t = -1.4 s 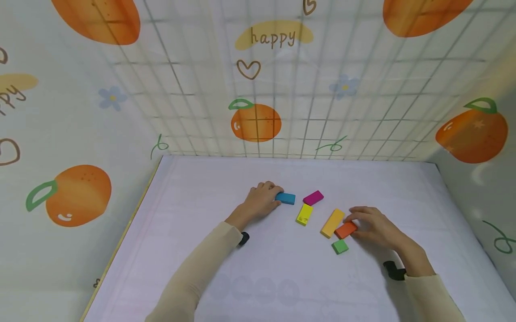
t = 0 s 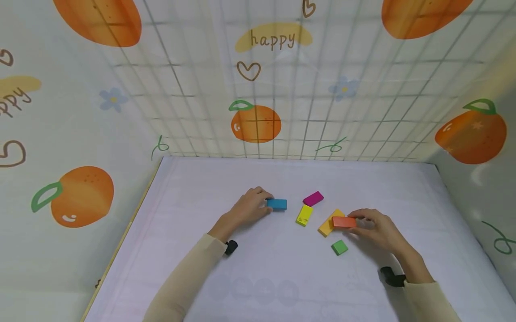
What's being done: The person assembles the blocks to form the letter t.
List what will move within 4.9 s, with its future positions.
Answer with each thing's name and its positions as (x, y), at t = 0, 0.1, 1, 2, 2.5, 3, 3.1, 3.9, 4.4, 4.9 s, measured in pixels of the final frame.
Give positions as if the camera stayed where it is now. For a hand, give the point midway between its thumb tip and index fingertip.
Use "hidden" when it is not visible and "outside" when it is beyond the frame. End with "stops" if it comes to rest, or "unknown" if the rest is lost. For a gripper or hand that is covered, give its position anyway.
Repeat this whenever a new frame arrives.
blue block: (277, 204) (275, 205) (255, 209) (247, 213) stops
red-orange block: (344, 223) (342, 222) (331, 215) (322, 211) (314, 208) (303, 208) (301, 208) (285, 208) (275, 210) (269, 212)
left hand: (271, 204) (269, 205) (249, 210) (241, 214) stops
right hand: (347, 224) (345, 223) (334, 218) (324, 212) (317, 210) (306, 210) (303, 209) (288, 211) (278, 212) (272, 214)

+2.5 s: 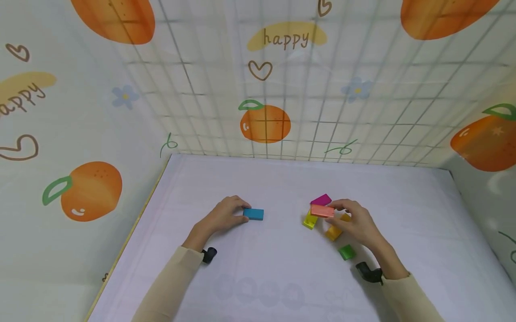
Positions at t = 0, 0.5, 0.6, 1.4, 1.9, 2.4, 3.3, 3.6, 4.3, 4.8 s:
red-orange block: (322, 211) (311, 210) (309, 210) (292, 210) (282, 212) (276, 214) stops
right hand: (326, 213) (314, 212) (311, 212) (295, 213) (286, 213) (279, 216) (276, 216) (276, 217) (276, 215) (284, 213)

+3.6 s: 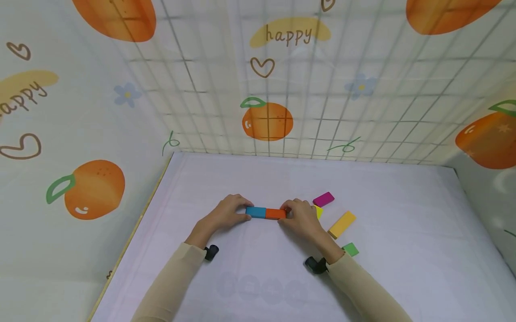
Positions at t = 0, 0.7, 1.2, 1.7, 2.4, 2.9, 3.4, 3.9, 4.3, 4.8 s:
bright yellow block: (318, 213) (318, 213) (318, 213) (318, 213) (318, 213) (315, 215) (314, 214) (314, 214) (307, 210) (296, 205)
right hand: (279, 215) (278, 214) (287, 211) (301, 212) (315, 212) (315, 217) (315, 219) (314, 216) (306, 213) (295, 207)

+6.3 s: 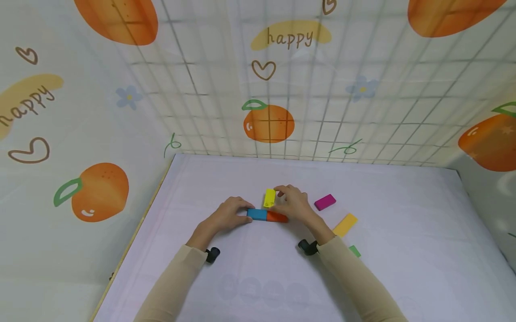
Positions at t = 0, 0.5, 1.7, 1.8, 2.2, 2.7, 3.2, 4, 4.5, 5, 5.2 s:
right hand: (269, 199) (268, 201) (268, 201) (268, 201) (272, 200) (288, 202) (308, 210) (338, 217) (345, 225) (346, 229) (345, 229)

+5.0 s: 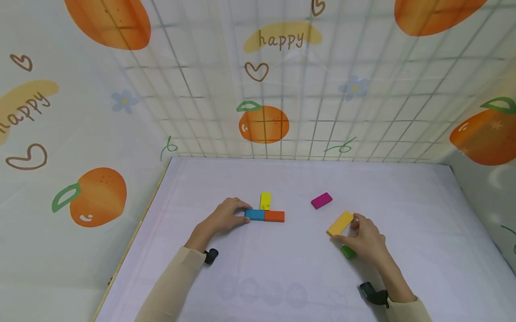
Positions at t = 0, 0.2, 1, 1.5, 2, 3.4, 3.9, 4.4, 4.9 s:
long yellow-orange block: (340, 224) (340, 224) (339, 224) (334, 222) (324, 220) (283, 226) (272, 228) (265, 230) (263, 232)
right hand: (342, 226) (342, 227) (340, 226) (334, 223) (324, 222) (283, 227) (272, 228) (265, 231) (263, 231)

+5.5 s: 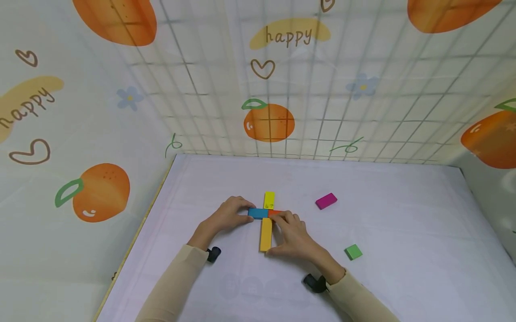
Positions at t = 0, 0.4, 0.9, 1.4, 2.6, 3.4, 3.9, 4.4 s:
right hand: (266, 234) (266, 234) (265, 234) (266, 233) (289, 229) (313, 231) (332, 237) (347, 249)

